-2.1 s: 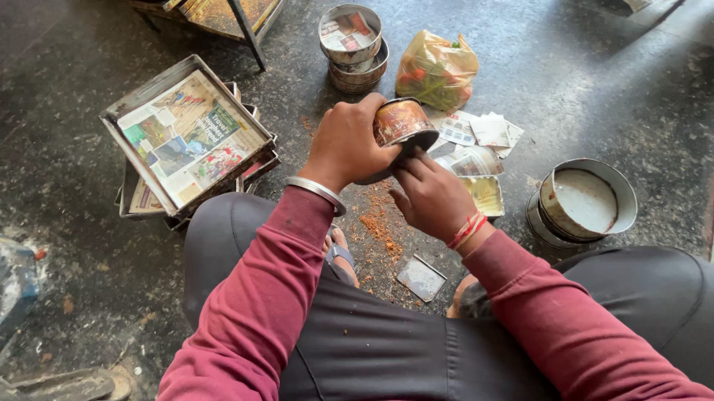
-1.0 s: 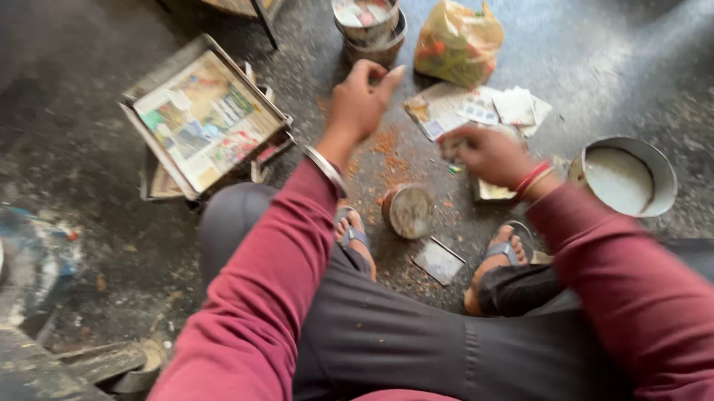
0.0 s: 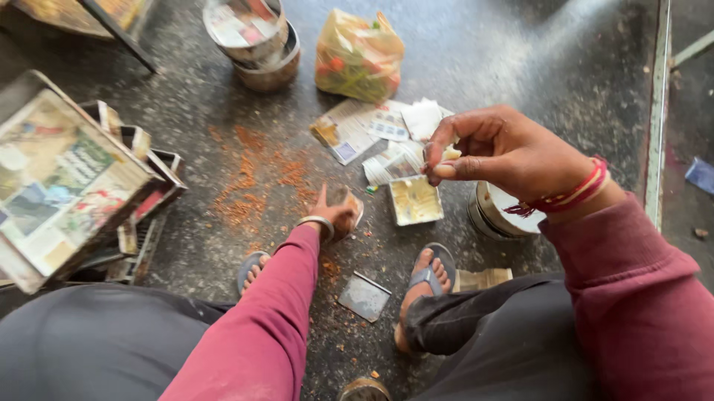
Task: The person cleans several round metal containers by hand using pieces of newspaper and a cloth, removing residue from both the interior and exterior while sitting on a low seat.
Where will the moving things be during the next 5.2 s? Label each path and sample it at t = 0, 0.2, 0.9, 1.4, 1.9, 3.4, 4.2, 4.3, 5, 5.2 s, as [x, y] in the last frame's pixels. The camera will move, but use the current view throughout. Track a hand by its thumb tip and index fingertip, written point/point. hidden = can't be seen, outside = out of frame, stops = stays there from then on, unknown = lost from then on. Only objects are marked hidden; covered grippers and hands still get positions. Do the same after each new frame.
small rusty round tin: [344, 209] [351, 235] [345, 247] [344, 222] hidden [240, 347] [296, 322] [287, 330] [243, 241] [245, 226]
small greasy cloth wad: [448, 156] [438, 163] [439, 170] [432, 145] [458, 157] [304, 273] hidden hidden [431, 211] hidden
left hand: [355, 212]/[335, 195] [341, 202]/[343, 208] [349, 222]/[342, 221] [338, 200]/[342, 203] [201, 68]/outside [259, 192]/[281, 172] [289, 196]/[315, 197] [292, 209]/[321, 212] [316, 203]/[276, 149] [309, 212]/[272, 156]
right hand: [443, 172]/[435, 169] [420, 173]/[417, 172] [430, 153]/[427, 161] [418, 133]/[421, 140] [456, 125]/[445, 147] [329, 299]/[288, 252] [327, 322]/[333, 315] [306, 367]/[334, 338] [423, 212]/[432, 216] [415, 206]/[414, 197]

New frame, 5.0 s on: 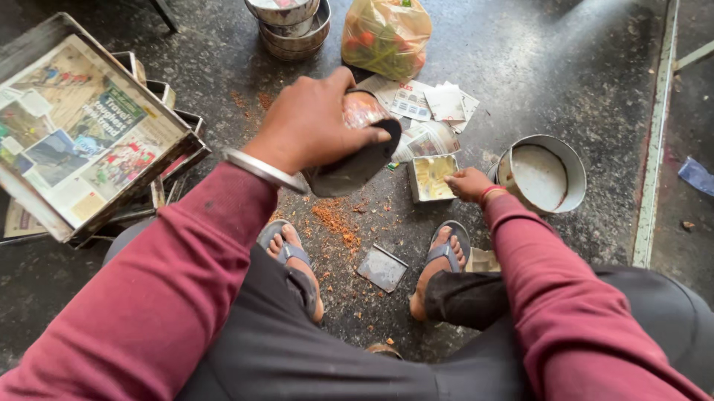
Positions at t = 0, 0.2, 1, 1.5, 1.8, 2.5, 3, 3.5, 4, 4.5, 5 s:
small rusty round tin: [355, 145] [348, 141] [323, 111] [292, 120] [303, 132] [361, 190] [364, 179] [377, 189] [371, 164] [313, 80] outside
newspaper piece with dark print: [445, 102] [445, 102] [445, 102] [434, 91] [460, 48] [399, 135] [383, 158] [373, 176] [369, 162] [316, 86] outside
left hand: [384, 139]/[347, 90] [375, 148]/[340, 97] [344, 137]/[313, 93] [306, 137]/[266, 95] [325, 122]/[297, 97] [345, 120]/[351, 107] [344, 116]/[340, 99] [366, 130]/[354, 112] [371, 100]/[332, 86] [336, 142]/[312, 132] [323, 121]/[290, 98]
right hand: [443, 180]/[450, 185] [436, 175]/[434, 167] [453, 134]/[451, 123] [443, 96]/[442, 98] [465, 30]/[484, 9] [379, 188]/[368, 175] [362, 234]/[333, 184] [361, 214]/[351, 147] [409, 148]/[403, 145] [334, 88]/[332, 95] [343, 40]/[361, 30]

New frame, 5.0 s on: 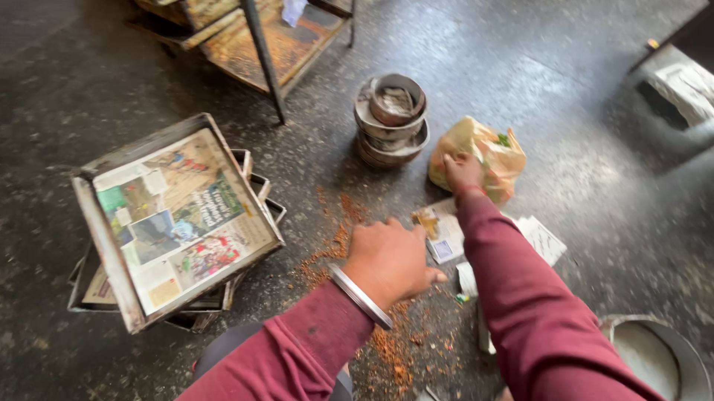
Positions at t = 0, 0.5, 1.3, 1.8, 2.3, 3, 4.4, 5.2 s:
large round metal tin: [653, 359] [653, 359] [413, 199] [452, 231] [457, 217] [478, 287] [481, 218] [459, 173]
flat metal scraper: [430, 395] [430, 395] [430, 395] [424, 391] [542, 311] hidden [517, 281] [676, 335]
left hand: [445, 280]/[409, 241] [496, 314]/[454, 269] [404, 207]/[367, 182] [436, 240]/[421, 179] [437, 231]/[444, 224] [532, 308]/[543, 281] [494, 288]/[532, 236] [518, 288]/[592, 297]
right hand: [441, 157]/[459, 150] [574, 339]/[598, 314] [478, 307]/[492, 303] [431, 398]/[452, 371] [551, 284]/[542, 288] [497, 363]/[506, 329] [537, 302]/[534, 278] [702, 341]/[704, 321]

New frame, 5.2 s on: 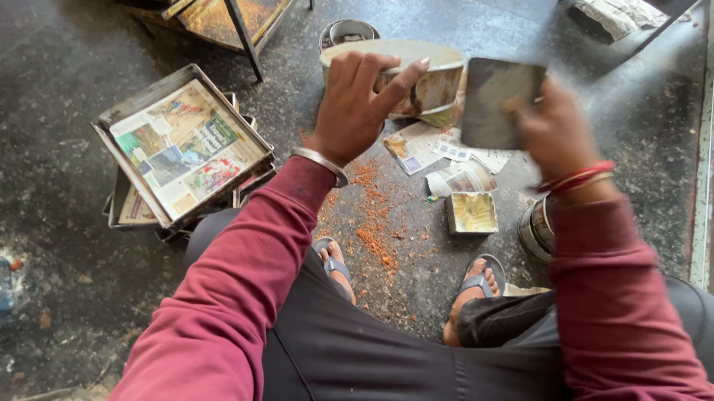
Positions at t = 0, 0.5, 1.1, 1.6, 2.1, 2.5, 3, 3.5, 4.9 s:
large round metal tin: [395, 78] [368, 76] [387, 101] [381, 89] [464, 156] [441, 146] [440, 148] [439, 139] [423, 152]
flat metal scraper: [502, 104] [429, 229] [413, 275] stops
small greasy cloth wad: hidden hidden hidden [453, 159] [447, 144] [422, 181] hidden hidden hidden
left hand: [393, 81]/[421, 58] [328, 80]/[312, 35] [346, 90]/[335, 47] [339, 83]/[325, 39] [423, 137]/[411, 128] [404, 130]/[391, 119] [400, 129]/[389, 117] [395, 127]/[384, 113] [402, 125]/[396, 96]
right hand: [516, 102]/[514, 87] [435, 224]/[435, 216] [468, 187]/[467, 188] [460, 154]/[458, 154] [475, 139]/[447, 128] [453, 193]/[422, 167] [462, 181]/[435, 164] [468, 177]/[442, 154] [388, 225]/[382, 195]

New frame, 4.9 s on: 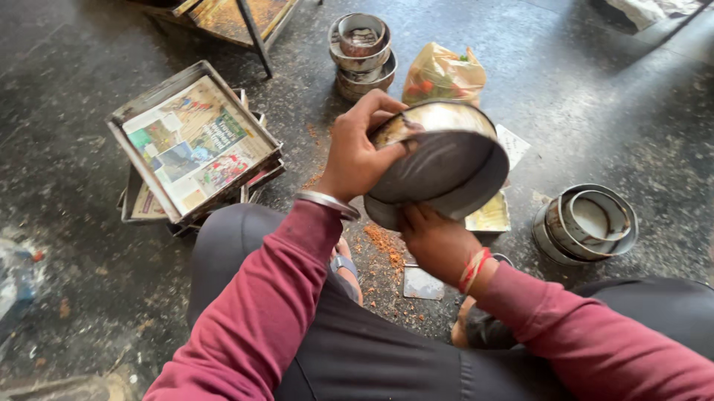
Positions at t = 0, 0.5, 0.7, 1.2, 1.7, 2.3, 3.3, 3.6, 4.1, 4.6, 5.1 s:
large round metal tin: [435, 164] [418, 127] [458, 82] [442, 140] [452, 128] [422, 154] [373, 165] [377, 138] [374, 138] [383, 130] [399, 121]
left hand: [415, 137]/[408, 107] [384, 89]/[366, 66] [420, 122]/[376, 66] [416, 135]/[401, 103] [414, 154]/[390, 110] [399, 118]/[389, 103] [383, 139]/[389, 83] [382, 125]/[373, 67] [378, 126]/[368, 59] [384, 127]/[375, 58] [392, 122]/[381, 54]
right hand: [398, 235]/[393, 205] [411, 215]/[385, 195] [414, 180]/[410, 167] [376, 227]/[386, 165] [405, 203]/[397, 187] [376, 233]/[375, 194] [435, 208]/[443, 206] [493, 210]/[500, 209] [477, 207]/[470, 192] [481, 155]/[485, 157] [468, 156]/[471, 154]

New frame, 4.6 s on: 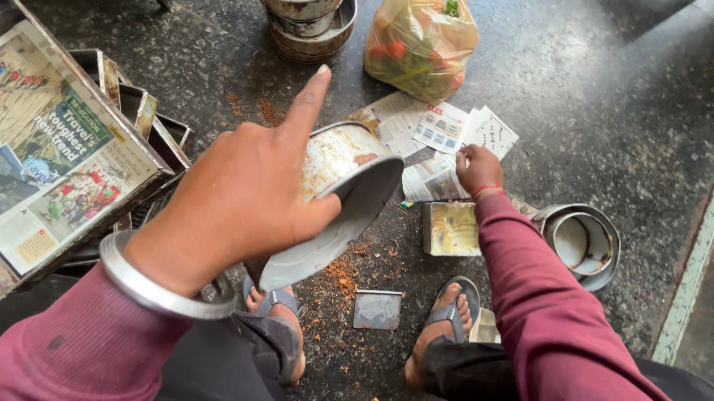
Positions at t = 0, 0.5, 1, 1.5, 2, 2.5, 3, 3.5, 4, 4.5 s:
large round metal tin: [329, 204] [356, 200] [340, 235] [437, 241] [325, 266] [333, 202] [323, 220] [329, 239] [418, 252] [468, 267]
small newspaper piece with blue back: [441, 127] [430, 135] [468, 131] [624, 133] [546, 172] [504, 150] [503, 165] stops
curled newspaper piece: [435, 179] [435, 179] [435, 179] [435, 179] [435, 179] [435, 179] [438, 173] [446, 162] hidden [494, 314]
left hand: [330, 197]/[316, 62] [344, 203]/[327, 60] [336, 212]/[318, 75] [398, 218]/[375, 182] [265, 241]/[245, 189] [260, 201]/[250, 139] [268, 215]/[250, 152] [283, 226]/[264, 162] [349, 212]/[325, 165] [387, 223]/[375, 173]
right hand: [458, 154]/[463, 154] [442, 147]/[445, 143] [477, 124]/[484, 120] [630, 178]/[657, 170] [539, 187]/[546, 182] [454, 180]/[470, 140] [443, 179]/[472, 174] [442, 156]/[443, 155] [597, 233]/[609, 214] [432, 323]/[434, 296]

